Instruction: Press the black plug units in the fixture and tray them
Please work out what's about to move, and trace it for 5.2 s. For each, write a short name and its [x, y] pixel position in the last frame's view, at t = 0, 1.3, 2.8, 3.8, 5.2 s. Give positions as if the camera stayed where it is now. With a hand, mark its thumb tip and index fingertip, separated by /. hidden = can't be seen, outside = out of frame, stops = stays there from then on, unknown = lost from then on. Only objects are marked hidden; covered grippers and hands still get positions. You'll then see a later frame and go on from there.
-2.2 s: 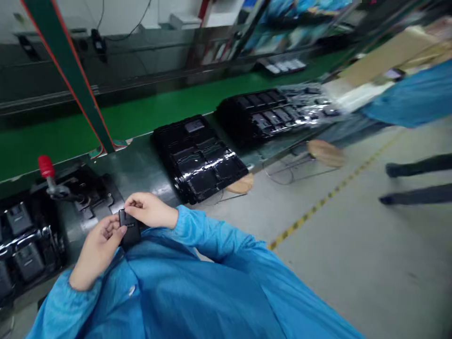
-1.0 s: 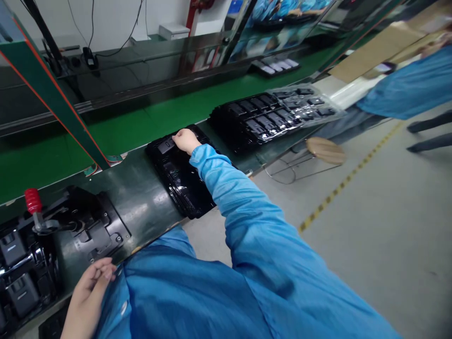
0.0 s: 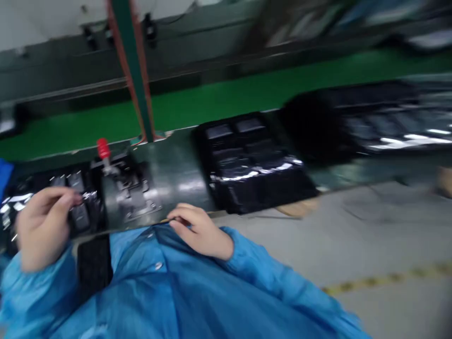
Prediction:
black plug unit: hidden [66, 184] [136, 197] [137, 196] hidden
press lever with red handle: [103, 149] [103, 149] [103, 149] [103, 149] [117, 207]
left hand: [73, 201]/[75, 201] [70, 188]/[62, 188] [137, 195]/[128, 206] [139, 197]/[131, 210] unknown
right hand: [171, 223]/[167, 223] [161, 230]/[158, 230] [142, 210]/[139, 202] [145, 208]/[140, 202] [98, 231]/[111, 227]

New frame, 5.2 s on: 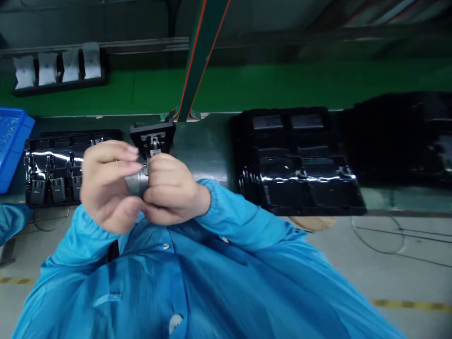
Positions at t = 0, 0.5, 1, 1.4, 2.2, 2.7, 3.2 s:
black plug unit: hidden hidden hidden [160, 174] [160, 175] [160, 176] [178, 197]
press lever with red handle: [154, 184] [156, 179] [159, 173] [151, 112] stops

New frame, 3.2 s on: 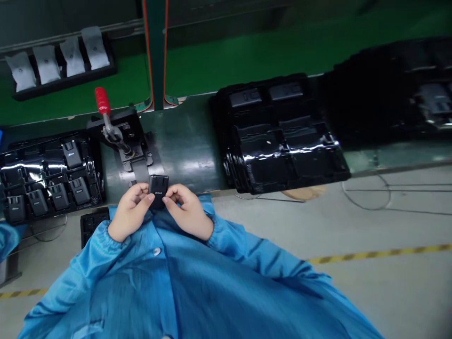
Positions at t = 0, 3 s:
black plug unit: [158, 190] [280, 115]
left hand: [154, 193]/[153, 189] [11, 224]/[15, 222]
right hand: [164, 198]/[167, 197] [154, 193]/[154, 198]

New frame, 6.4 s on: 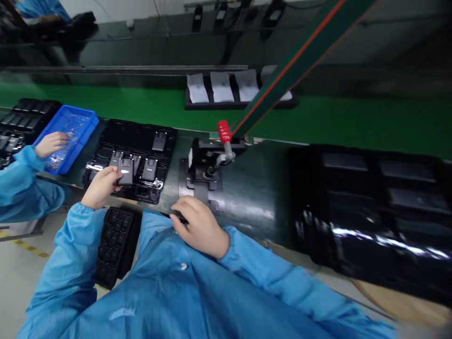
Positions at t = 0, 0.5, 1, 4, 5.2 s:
black plug unit: [125, 171] [203, 202] [215, 195] hidden [220, 208]
press lever with red handle: [225, 132] [225, 132] [225, 132] [236, 194] [238, 131]
left hand: [124, 175]/[120, 176] [192, 205]/[185, 207] [202, 197]/[192, 203] [198, 194]/[196, 185] [206, 203]/[198, 197]
right hand: [173, 215]/[171, 211] [195, 222]/[192, 208] [209, 210]/[204, 199] [225, 195]/[228, 198] [242, 220]/[239, 222]

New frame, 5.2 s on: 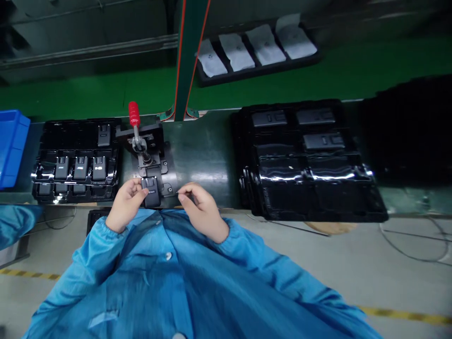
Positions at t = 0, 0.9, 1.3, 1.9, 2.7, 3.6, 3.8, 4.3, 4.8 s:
black plug unit: [150, 190] [189, 200] [221, 213] [216, 215] [206, 207] [190, 185] [187, 193] stops
left hand: [150, 188]/[147, 183] [188, 202]/[183, 193] [204, 212]/[222, 209] [197, 214]/[209, 221] [191, 208]/[207, 203] [185, 196]/[186, 186] [180, 188]/[179, 173] [186, 183]/[181, 179] [196, 190]/[199, 180]
right hand: [181, 195]/[179, 197] [198, 198]/[195, 188] [233, 223]/[245, 218] [235, 236]/[238, 233] [214, 216]/[219, 205] [196, 176]/[198, 175] [193, 184]/[194, 181] [197, 188]/[198, 183] [199, 194]/[197, 185]

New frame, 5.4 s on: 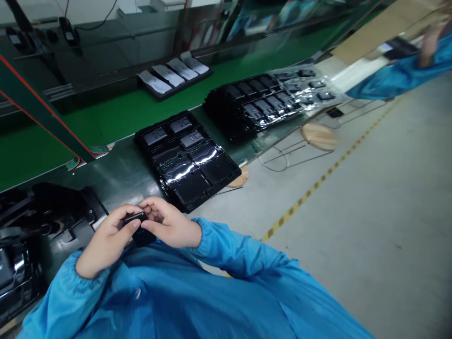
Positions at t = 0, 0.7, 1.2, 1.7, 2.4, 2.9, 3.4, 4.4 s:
black plug unit: [139, 228] [167, 150] [161, 156] stops
black plug unit: outside outside outside outside outside outside [0, 219] outside
left hand: [139, 218]/[142, 212] [97, 254]/[98, 244] [69, 289]/[72, 275] outside outside outside [13, 214]/outside outside
right hand: [140, 226]/[139, 208] [173, 143]/[180, 143] [166, 150]/[175, 152] [100, 279]/[105, 274] [104, 281]/[110, 284] [86, 300]/[94, 306] [98, 293]/[106, 300] outside/[61, 337]

